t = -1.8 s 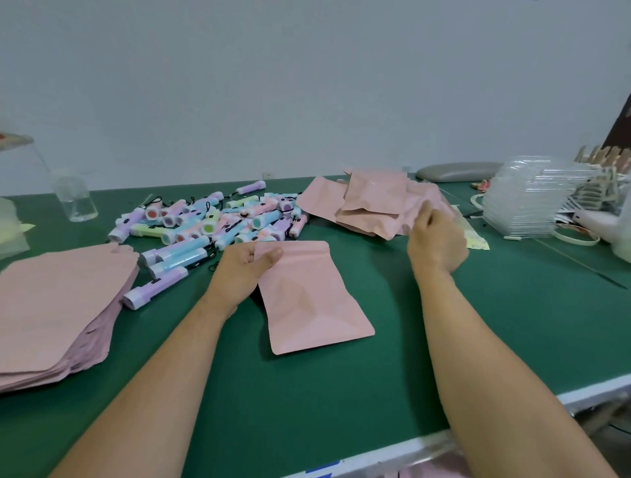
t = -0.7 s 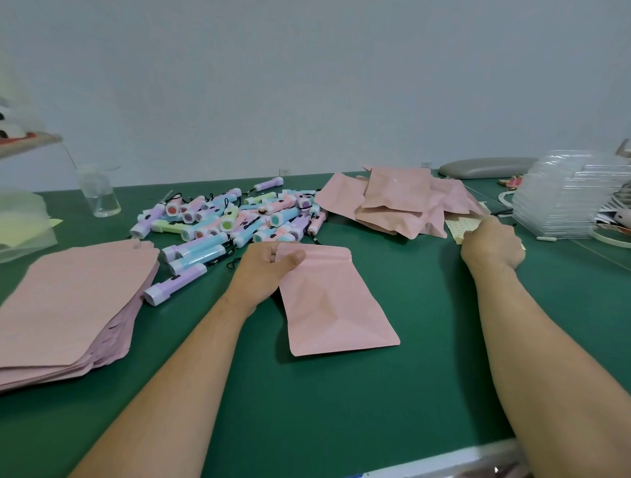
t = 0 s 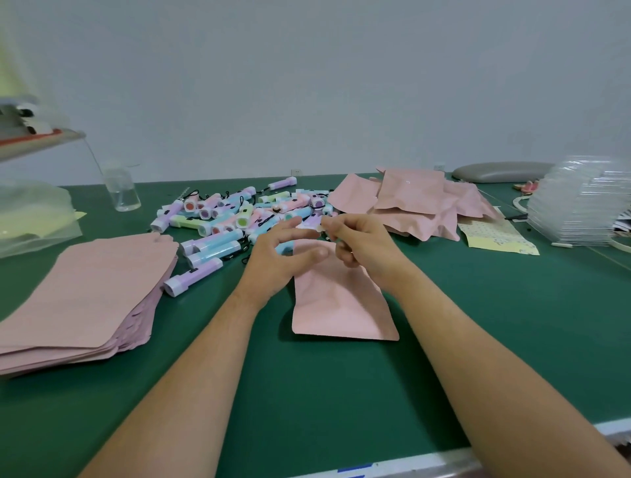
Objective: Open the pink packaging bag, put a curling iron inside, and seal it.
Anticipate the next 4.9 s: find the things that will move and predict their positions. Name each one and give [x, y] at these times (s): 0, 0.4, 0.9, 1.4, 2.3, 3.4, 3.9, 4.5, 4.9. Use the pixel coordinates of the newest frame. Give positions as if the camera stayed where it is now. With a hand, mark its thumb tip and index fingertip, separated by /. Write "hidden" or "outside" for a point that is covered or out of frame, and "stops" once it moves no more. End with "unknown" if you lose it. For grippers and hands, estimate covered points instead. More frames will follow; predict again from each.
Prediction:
left hand: [327, 247]/[321, 229] [316, 237]/[322, 234] [313, 232]/[320, 238] [301, 221]/[303, 222] [306, 225]/[310, 226] [324, 246]/[315, 236] stops
right hand: [323, 218]/[330, 240] [321, 225]/[328, 245] [326, 221]/[335, 243] [334, 227]/[334, 234] [333, 245]/[330, 232] [328, 277]/[343, 263] [333, 238]/[333, 251] [334, 241]/[329, 250] [367, 219]/[366, 226]

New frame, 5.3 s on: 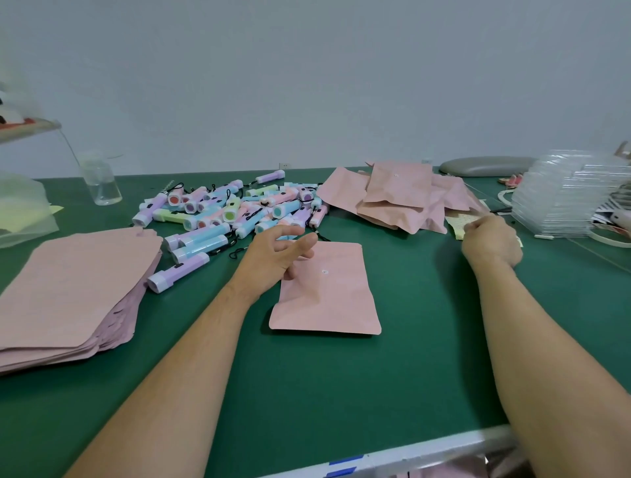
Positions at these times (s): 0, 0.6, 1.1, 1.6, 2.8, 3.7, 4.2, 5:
pink zip pouch: [326, 288] [327, 288] [324, 288] [327, 292] [323, 242] [434, 187] stops
pink zip pouch: [71, 286] [71, 286] [71, 286] [71, 286] [71, 286] [71, 286] [45, 291] [240, 180]
left hand: [313, 232]/[304, 231] [313, 237]/[302, 230] [300, 243]/[298, 234] [298, 238]/[287, 225] [259, 201]/[282, 214] [276, 215]/[281, 213] [161, 255]/[103, 231] [203, 192]/[222, 202]
right hand: [473, 229]/[479, 229] [467, 245]/[486, 237] [484, 234]/[493, 232] [353, 232]/[368, 258] [371, 204]/[371, 220] [410, 197]/[404, 224] [329, 219]/[325, 250] [318, 177]/[294, 199]

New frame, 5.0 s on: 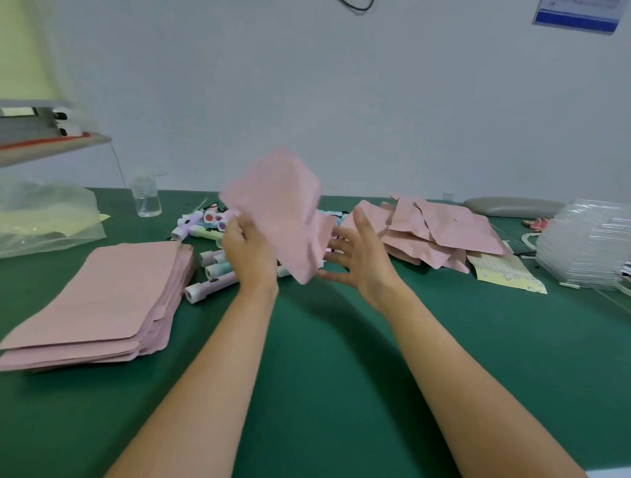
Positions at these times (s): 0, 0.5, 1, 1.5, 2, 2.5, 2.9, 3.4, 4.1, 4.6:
pink zip pouch: [279, 211] [326, 252] [348, 257] [345, 221] [321, 230] [329, 212] [336, 232] [313, 223] [332, 226] [267, 221]
left hand: [242, 217]/[258, 228] [276, 244]/[274, 244] [307, 251]/[315, 256] [327, 258]/[328, 243] [318, 244]/[311, 252] [311, 245]/[328, 223] [316, 254]/[316, 240] [292, 255]/[301, 239] [319, 251]/[322, 264] [271, 256]/[281, 242]
right hand: [348, 212]/[322, 230] [367, 245]/[388, 233] [386, 241]/[416, 226] [321, 239]/[327, 244] [342, 248]/[338, 265] [342, 255]/[345, 272] [343, 259]/[351, 271] [345, 266]/[350, 268] [340, 246]/[341, 270] [327, 272]/[324, 267]

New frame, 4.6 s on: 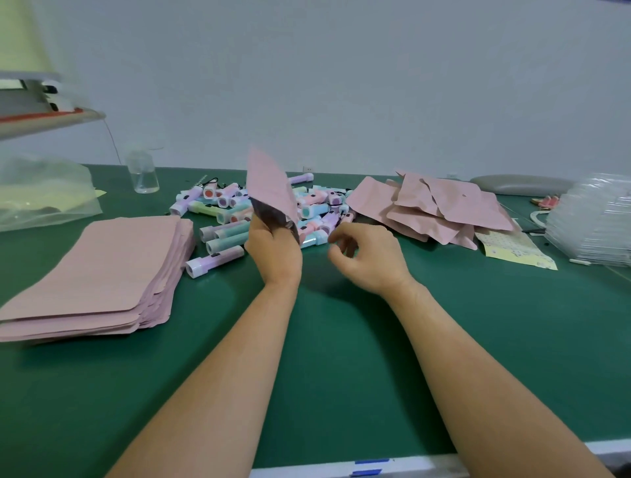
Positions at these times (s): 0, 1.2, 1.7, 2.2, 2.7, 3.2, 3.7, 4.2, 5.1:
pink zip pouch: [271, 191] [287, 202] [291, 204] [276, 199] [278, 181] [318, 187] [308, 204] [332, 211] [350, 203]
pink mini curling iron: hidden hidden [333, 238] [346, 228] [364, 222] [362, 219] [357, 217] [363, 205] [370, 200]
left hand: [274, 230]/[285, 215] [288, 230]/[295, 222] [290, 232]/[299, 227] [279, 230]/[274, 210] [276, 199]/[274, 197] [294, 201]/[274, 186] [294, 211]/[287, 189] [330, 208]/[334, 201] [376, 227]/[362, 189]
right hand: [333, 246]/[330, 242] [394, 197]/[385, 203] [347, 231]/[344, 237] [350, 227]/[346, 232] [346, 216]/[366, 244] [349, 212]/[356, 239] [348, 210]/[353, 205] [352, 206]/[360, 200] [362, 208]/[363, 213]

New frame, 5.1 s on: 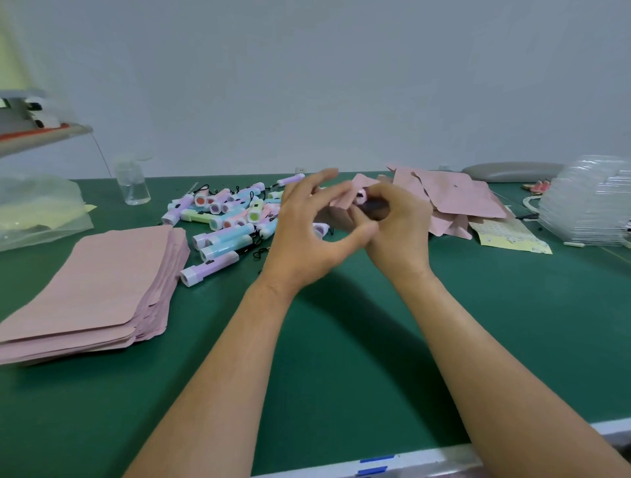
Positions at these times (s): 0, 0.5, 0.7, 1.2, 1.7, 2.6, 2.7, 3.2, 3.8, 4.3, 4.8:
pink zip pouch: [341, 201] [336, 213] [348, 218] [358, 231] [356, 229] [346, 208] [345, 211] [340, 220] [340, 228] [346, 238] [336, 230]
left hand: [369, 223]/[352, 186] [357, 230]/[348, 189] [368, 240]/[357, 200] [373, 252]/[364, 211] [379, 252]/[367, 205] [349, 229]/[343, 196] [350, 231]/[345, 197] [352, 235]/[344, 203] [357, 244]/[353, 207] [349, 277]/[348, 226] [325, 242]/[334, 236]
right hand: [353, 206]/[354, 210] [348, 211]/[348, 216] [361, 228]/[358, 234] [362, 238]/[350, 239] [375, 229]/[360, 242] [412, 188]/[392, 188] [393, 200]/[374, 206] [372, 218]/[369, 233] [369, 224]/[374, 242] [372, 241]/[351, 233] [369, 218]/[367, 213]

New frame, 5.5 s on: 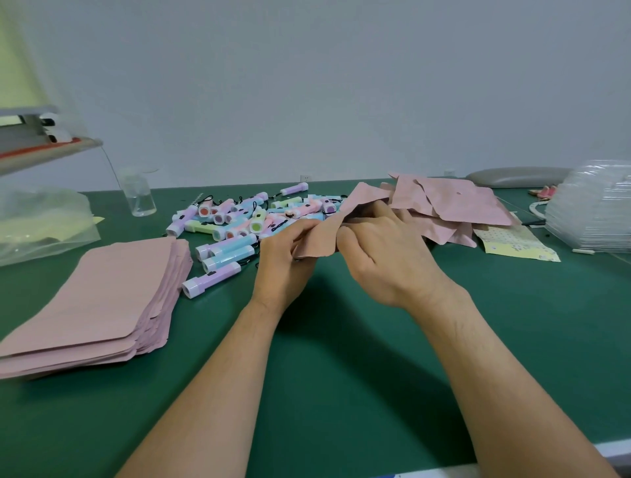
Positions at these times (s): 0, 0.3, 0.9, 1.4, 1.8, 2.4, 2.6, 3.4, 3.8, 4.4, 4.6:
pink zip pouch: [330, 228] [336, 226] [344, 250] [336, 291] [329, 296] [341, 307] [352, 306] [358, 312] [360, 309] stops
left hand: [322, 246]/[327, 227] [332, 245]/[336, 222] [349, 267]/[344, 239] [315, 232]/[316, 245] [320, 234]/[317, 260] [342, 253]/[335, 242] [346, 242]/[345, 244] [351, 257]/[351, 252] [342, 255]/[344, 260] [347, 259]/[345, 267] [348, 260]/[344, 270]
right hand: [350, 231]/[349, 258] [363, 230]/[365, 253] [394, 184]/[385, 201] [363, 226]/[375, 250] [346, 243]/[357, 256] [346, 246]/[354, 257] [354, 247]/[359, 256] [496, 219]/[485, 231] [514, 255]/[509, 251] [495, 248]/[495, 254] [495, 248]/[496, 255]

